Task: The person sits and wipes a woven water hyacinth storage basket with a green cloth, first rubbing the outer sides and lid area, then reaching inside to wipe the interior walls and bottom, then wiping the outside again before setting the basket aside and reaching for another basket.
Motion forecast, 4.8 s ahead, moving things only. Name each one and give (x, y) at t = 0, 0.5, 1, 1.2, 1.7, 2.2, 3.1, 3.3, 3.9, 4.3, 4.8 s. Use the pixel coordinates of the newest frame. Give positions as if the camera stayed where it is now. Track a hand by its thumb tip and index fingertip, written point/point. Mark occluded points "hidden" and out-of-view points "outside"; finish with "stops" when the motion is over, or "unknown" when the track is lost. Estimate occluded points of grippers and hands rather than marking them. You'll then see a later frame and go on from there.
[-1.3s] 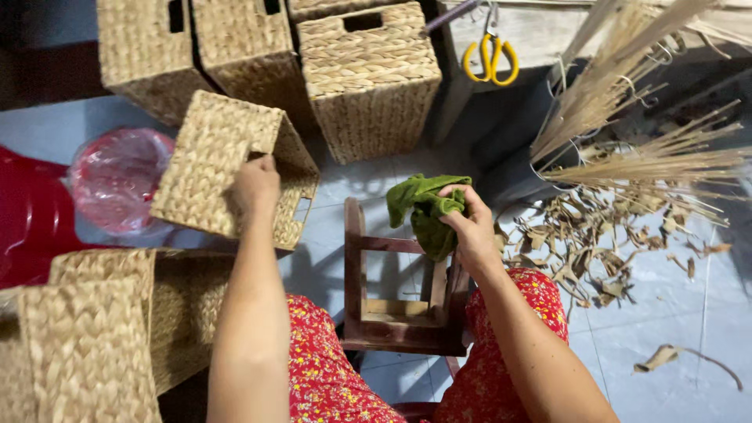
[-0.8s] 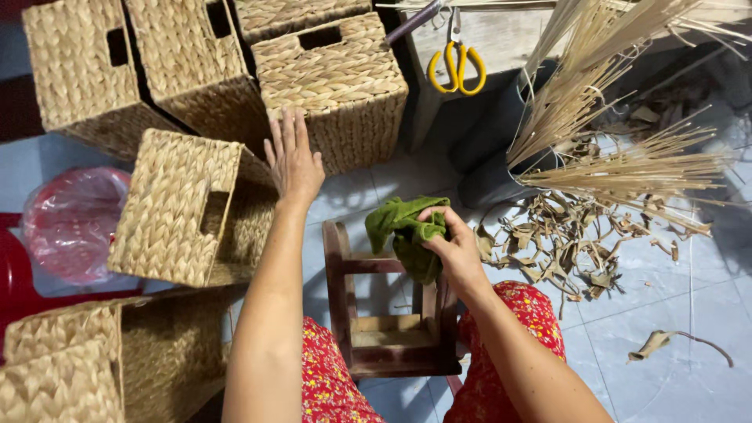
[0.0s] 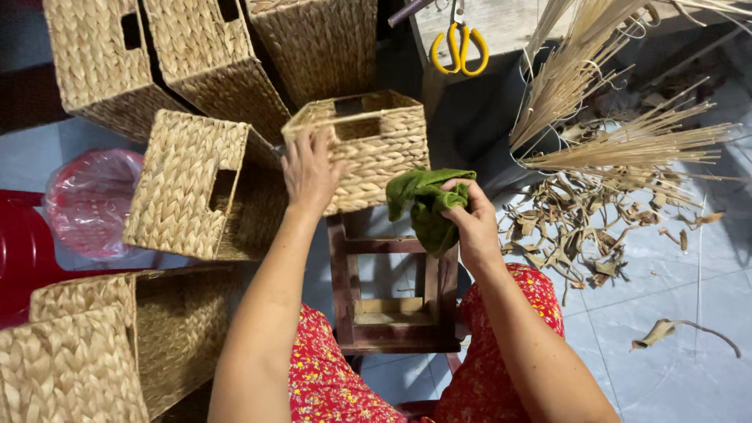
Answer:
green cloth: (430, 206) (427, 206) (440, 197) (453, 191) (533, 182) (591, 273) (591, 318) (511, 354) (371, 311) (494, 273) (324, 328)
woven basket with handle slots: (358, 150) (342, 153) (335, 142) (324, 142) (327, 230) (388, 291) (404, 318) (407, 312) stops
left hand: (348, 165)/(326, 130) (370, 140)/(349, 110) (340, 115)/(313, 114) (271, 117)/(266, 131) (127, 253)/(172, 276) (196, 255)/(215, 286) (237, 301)/(262, 295) (239, 295)/(262, 290) (244, 295)/(265, 290) (248, 293)/(271, 289) (239, 298)/(263, 291)
right hand: (446, 210)/(447, 188) (444, 209)/(446, 190) (458, 201)/(460, 182) (476, 191)/(483, 172) (561, 181)/(567, 161) (613, 257)/(582, 235) (628, 314)/(616, 291) (515, 369)/(518, 344) (409, 328)/(406, 328) (503, 293)/(506, 270) (347, 353)/(331, 339)

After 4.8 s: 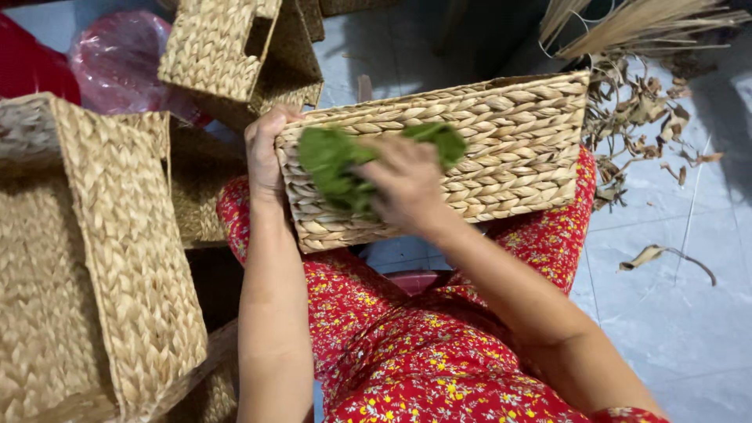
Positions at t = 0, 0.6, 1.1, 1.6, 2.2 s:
green cloth: (353, 162) (463, 158) (394, 210) (477, 185) (459, 178)
right hand: (370, 193)/(359, 168) (461, 187)/(459, 165) (409, 234)/(407, 223) (476, 214)/(464, 190) (479, 175)/(480, 172)

